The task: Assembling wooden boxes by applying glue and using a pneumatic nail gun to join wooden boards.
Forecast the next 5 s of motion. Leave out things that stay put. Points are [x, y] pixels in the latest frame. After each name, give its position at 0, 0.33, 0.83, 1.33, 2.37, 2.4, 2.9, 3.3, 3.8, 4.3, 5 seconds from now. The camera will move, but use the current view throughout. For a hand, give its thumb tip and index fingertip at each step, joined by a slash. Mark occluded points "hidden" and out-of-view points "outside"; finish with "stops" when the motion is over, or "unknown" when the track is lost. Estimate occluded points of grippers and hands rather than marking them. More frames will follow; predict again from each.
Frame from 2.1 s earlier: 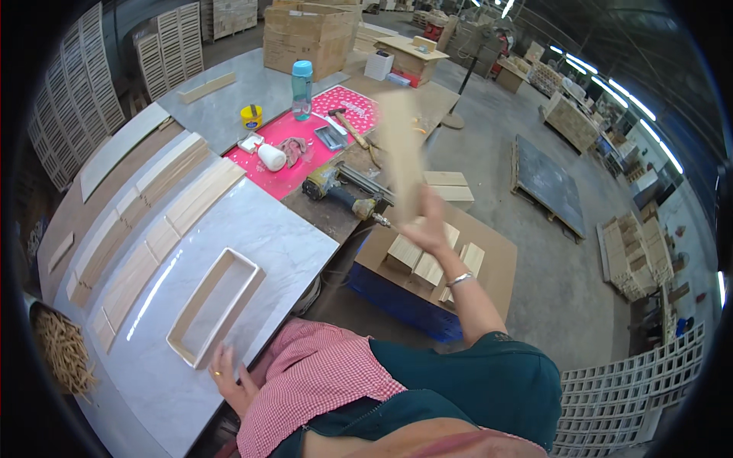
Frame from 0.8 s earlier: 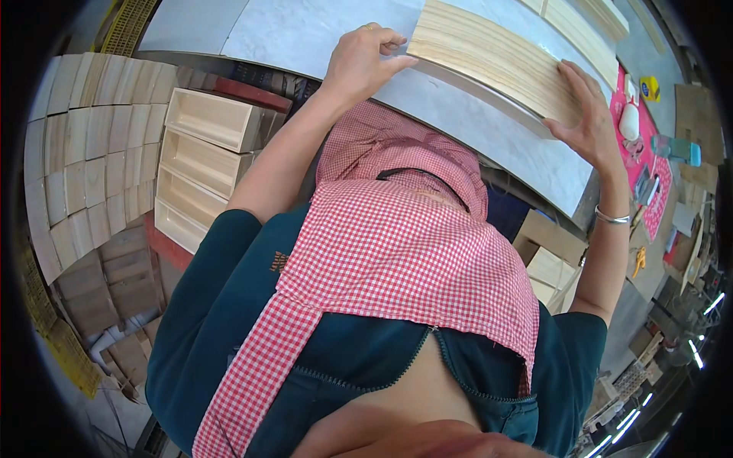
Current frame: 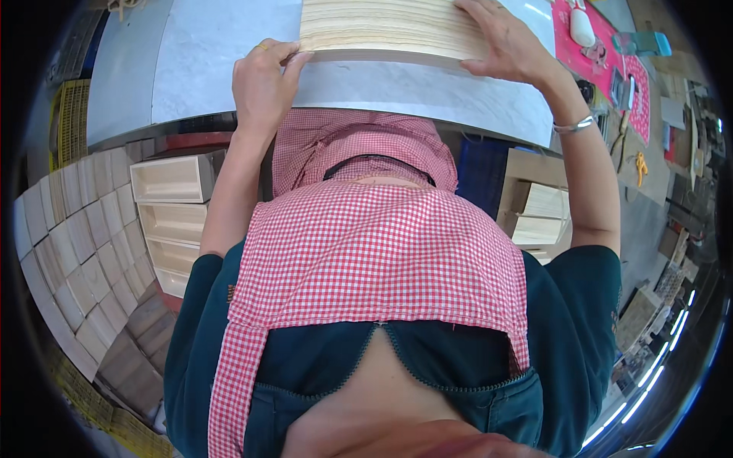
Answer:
flat wooden board: [392, 23] [404, 27] [409, 26] [431, 29] [408, 27] [404, 28] [407, 30] [401, 29] [419, 30] [427, 32] [428, 22]
rectangular wooden box frame: [387, 56] [398, 56] [396, 59] [410, 58] [404, 54] [401, 56] [408, 61] [403, 60] [426, 61] [433, 63] [420, 49]
pneumatic nail gun: [590, 126] [590, 126] [590, 126] [590, 126] [605, 127] [606, 123] [575, 114] [568, 105] [547, 95] [544, 91] [477, 78]
left hand: [306, 56]/[296, 46] [299, 57]/[291, 48] [294, 61]/[287, 52] [361, 61]/[351, 28] [454, 62]/[446, 27] [455, 63]/[447, 28] [458, 70]/[447, 40] [447, 74]/[437, 43] [372, 66]/[371, 35] [381, 70]/[377, 39] [362, 72]/[353, 39]
right hand: [471, 56]/[460, 2] [514, 64]/[520, 48] [498, 74]/[500, 72] [507, 41]/[505, 35] [595, 126]/[602, 132] [595, 125]/[601, 132] [559, 119]/[566, 133] [553, 113]/[562, 126] [533, 104]/[541, 112] [524, 97]/[532, 104] [458, 103]/[472, 87]

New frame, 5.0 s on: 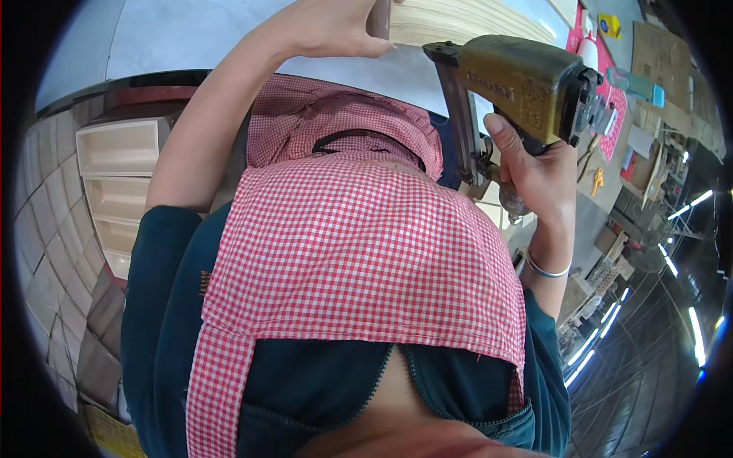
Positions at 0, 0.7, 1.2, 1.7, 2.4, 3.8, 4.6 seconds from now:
flat wooden board: [470, 23] [461, 11] outside [450, 26] [447, 31] [431, 36] [363, 9]
rectangular wooden box frame: [441, 40] [440, 23] outside [414, 36] [409, 39] [393, 44] [360, 39]
pneumatic nail gun: [510, 103] [486, 88] [538, 142] [498, 132] [499, 136] [524, 125] [543, 129]
left hand: [379, 51]/[379, 11] [388, 43]/outside outside outside outside outside [414, 60]/[401, 9]
right hand: [489, 124]/[501, 108] [465, 119]/[477, 101] [518, 153]/[532, 134] [476, 157]/[493, 143] [470, 157]/[491, 142] [501, 142]/[511, 137] [521, 138]/[527, 140]

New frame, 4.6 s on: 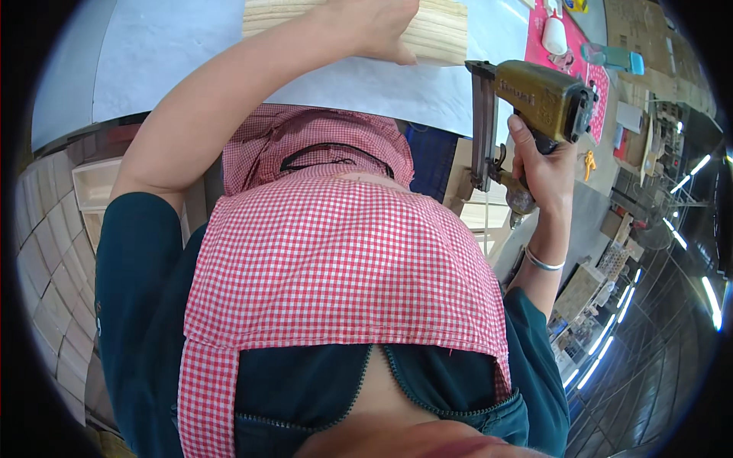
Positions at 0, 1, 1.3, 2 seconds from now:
flat wooden board: [361, 25] [371, 27] [412, 28] [415, 32]
rectangular wooden box frame: [361, 53] [371, 52] [411, 54] [414, 57]
pneumatic nail gun: [529, 112] [531, 113] [517, 101] [519, 97]
left hand: [410, 67]/[393, 22] [309, 64]/[302, 9] [359, 64]/[346, 13] [380, 84]/[350, 18]
right hand: [512, 122]/[517, 124] [514, 120]/[517, 125] [499, 116]/[506, 116] [499, 109]/[506, 110]

